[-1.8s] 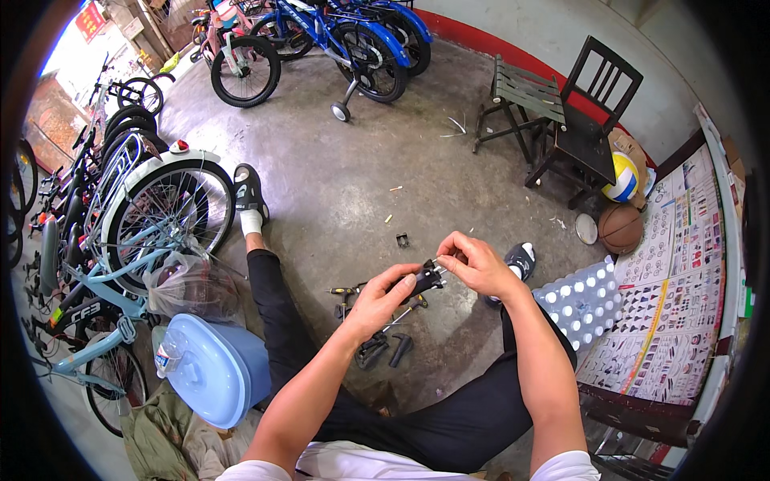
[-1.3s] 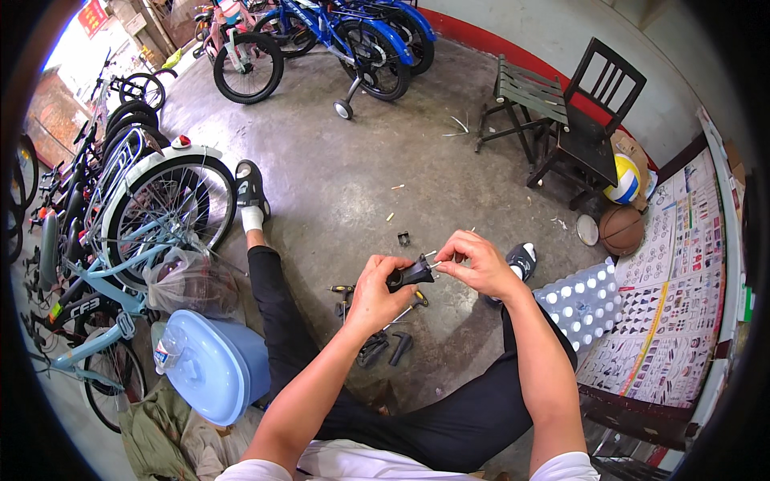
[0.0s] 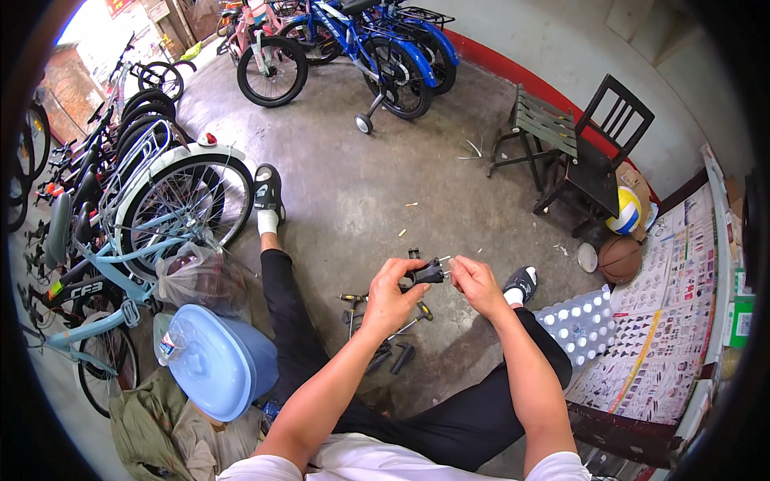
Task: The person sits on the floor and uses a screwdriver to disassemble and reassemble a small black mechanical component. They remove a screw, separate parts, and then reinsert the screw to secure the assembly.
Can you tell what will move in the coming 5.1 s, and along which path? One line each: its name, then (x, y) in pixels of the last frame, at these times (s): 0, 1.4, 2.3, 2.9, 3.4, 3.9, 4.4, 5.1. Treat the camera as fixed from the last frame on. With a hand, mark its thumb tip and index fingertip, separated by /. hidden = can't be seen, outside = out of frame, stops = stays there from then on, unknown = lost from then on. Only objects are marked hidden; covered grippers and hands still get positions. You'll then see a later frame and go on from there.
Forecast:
black bicycle stem with silver bolts: (427, 274) (425, 258) stops
left hand: (424, 287)/(421, 265) (422, 272)/(418, 248) (425, 270)/(421, 247) stops
right hand: (450, 265)/(453, 276) (450, 246)/(452, 263) (449, 247)/(454, 266) (451, 245)/(454, 264) (451, 241)/(454, 262) (451, 244)/(455, 265) stops

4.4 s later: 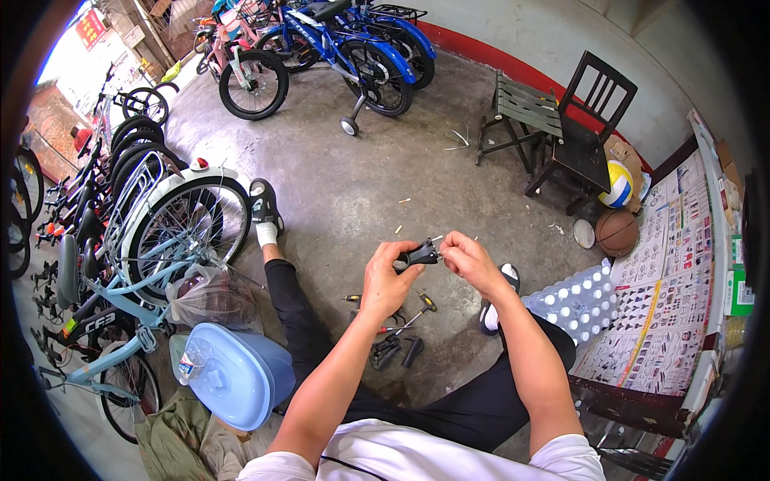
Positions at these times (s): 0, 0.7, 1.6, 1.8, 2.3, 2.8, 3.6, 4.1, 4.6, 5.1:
right hand: (443, 243)/(448, 257) (442, 243)/(445, 260) (440, 243)/(444, 260) (441, 242)/(446, 261) (447, 236)/(448, 246) (450, 235)/(450, 241) (449, 242)/(442, 228) stops

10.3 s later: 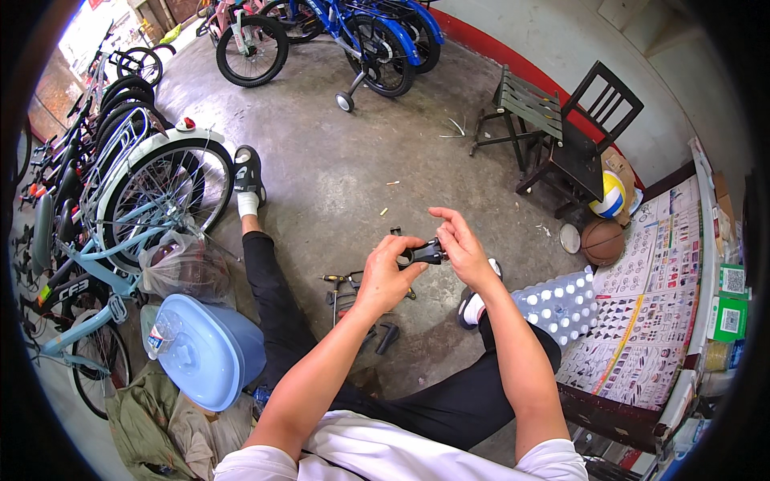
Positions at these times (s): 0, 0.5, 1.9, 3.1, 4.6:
right hand: (439, 230)/(431, 215) (440, 230)/(431, 214) (441, 225)/(434, 213) (434, 234)/(439, 251) (436, 234)/(440, 249)

